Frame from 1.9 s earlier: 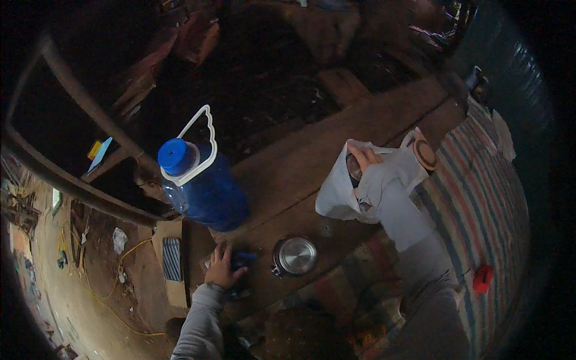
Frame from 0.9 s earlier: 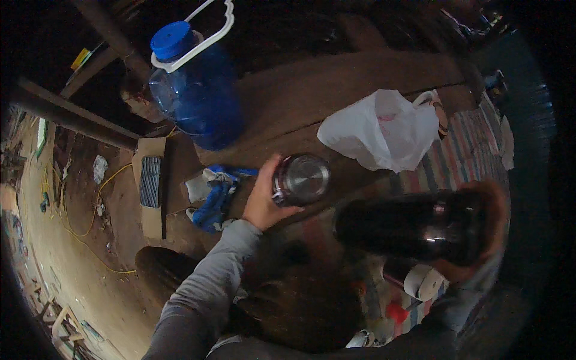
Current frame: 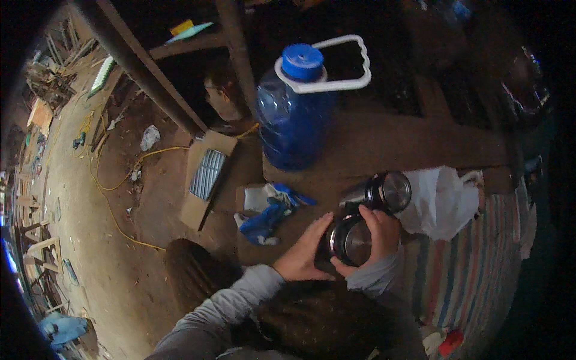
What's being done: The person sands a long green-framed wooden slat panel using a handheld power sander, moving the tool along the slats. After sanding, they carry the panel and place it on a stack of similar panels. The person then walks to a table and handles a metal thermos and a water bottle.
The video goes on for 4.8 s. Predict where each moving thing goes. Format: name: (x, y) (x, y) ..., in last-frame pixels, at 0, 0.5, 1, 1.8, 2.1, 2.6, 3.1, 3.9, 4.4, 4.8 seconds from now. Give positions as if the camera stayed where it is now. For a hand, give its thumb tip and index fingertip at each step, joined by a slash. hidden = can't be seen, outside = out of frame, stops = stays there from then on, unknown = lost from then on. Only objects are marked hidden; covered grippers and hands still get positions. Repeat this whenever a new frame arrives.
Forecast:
large black thermos cap with steel top: (356, 241) (349, 244) (346, 235) (362, 246) stops
small steel thermos: (362, 196) (362, 196) (362, 196) (362, 196) (362, 196) (359, 190) (362, 190) (361, 197) (373, 209) (383, 186)
small thermos lid with steel top: (392, 192) (392, 192) (392, 192) (384, 189) (384, 184) (381, 179) (381, 184) (368, 188) (386, 210) (444, 227)
left hand: (333, 276)/(332, 217) (331, 265)/(344, 212) (322, 266)/(335, 211) (309, 260)/(331, 204) (319, 216)/(330, 162) (358, 209)/(374, 149) (361, 209)/(375, 157) (350, 214)/(361, 162) (363, 232)/(377, 178) (354, 202)/(348, 152)
right hand: (336, 258)/(361, 206) (346, 270)/(321, 261) (328, 265)/(310, 238) (379, 216)/(388, 157) (375, 208)/(388, 156) (380, 205)/(376, 153) (394, 208)/(369, 194) (375, 207)/(357, 172) (399, 220)/(378, 201) (431, 255)/(454, 202)

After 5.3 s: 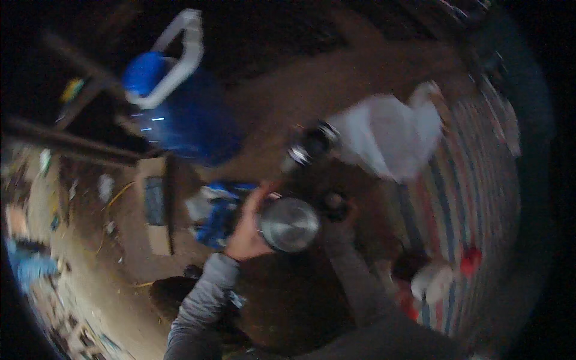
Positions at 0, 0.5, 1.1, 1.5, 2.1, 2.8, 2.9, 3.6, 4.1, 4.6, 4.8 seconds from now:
large black thermos: (268, 223) (278, 253) (262, 255) (268, 215) (304, 188) (329, 157) (333, 154) (339, 145) stops
large black thermos cap with steel top: (291, 224) (312, 253) (296, 276) (346, 267) (370, 241) (403, 195) (406, 192) (424, 183) (421, 187) stops
small thermos lid with steel top: (334, 205) (335, 210) (337, 216) stops
left hand: (288, 251)/(269, 189) (284, 287)/(267, 229) (266, 287)/(241, 228) (285, 254)/(249, 188) (311, 225)/(308, 152) (344, 188)/(349, 122) (346, 181)/(354, 119) (349, 173)/(361, 110) stops
right hand: (331, 210)/(342, 196) (322, 293)/(344, 236) (299, 308)/(255, 294) (339, 302)/(332, 224) (370, 261)/(349, 185) (404, 193)/(365, 153) (405, 187)/(367, 151) (429, 172)/(382, 150) (423, 179)/(381, 151) stops

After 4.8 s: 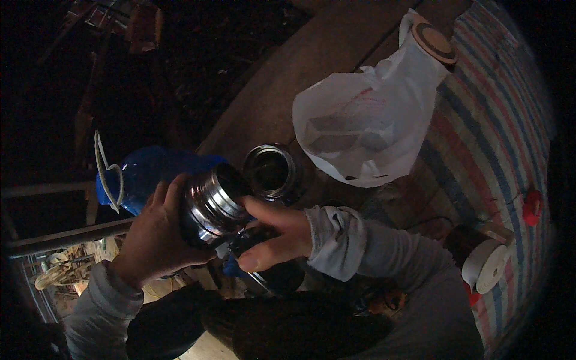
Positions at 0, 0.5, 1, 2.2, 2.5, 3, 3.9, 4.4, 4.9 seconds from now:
large black thermos: (212, 207) (207, 238) (234, 302) (264, 295) (260, 296) (265, 295) (263, 346) outside (300, 158)
large black thermos cap with steel top: (270, 265) (269, 309) (238, 318) (278, 311) (271, 310) (267, 321) outside hidden (307, 133)
left hand: (207, 252)/(186, 175) (225, 280)/(187, 212) (244, 317)/(236, 273) (272, 311)/(256, 270) (272, 314)/(256, 269) (276, 308)/(261, 269) (295, 352)/(281, 306) (251, 272)/(185, 220) (275, 234)/(221, 185)
right hand: (242, 268)/(214, 217) (265, 337)/(228, 252) (251, 334)/(223, 337) (299, 330)/(263, 332) (290, 330)/(263, 305) (291, 322)/(246, 303) outside unknown

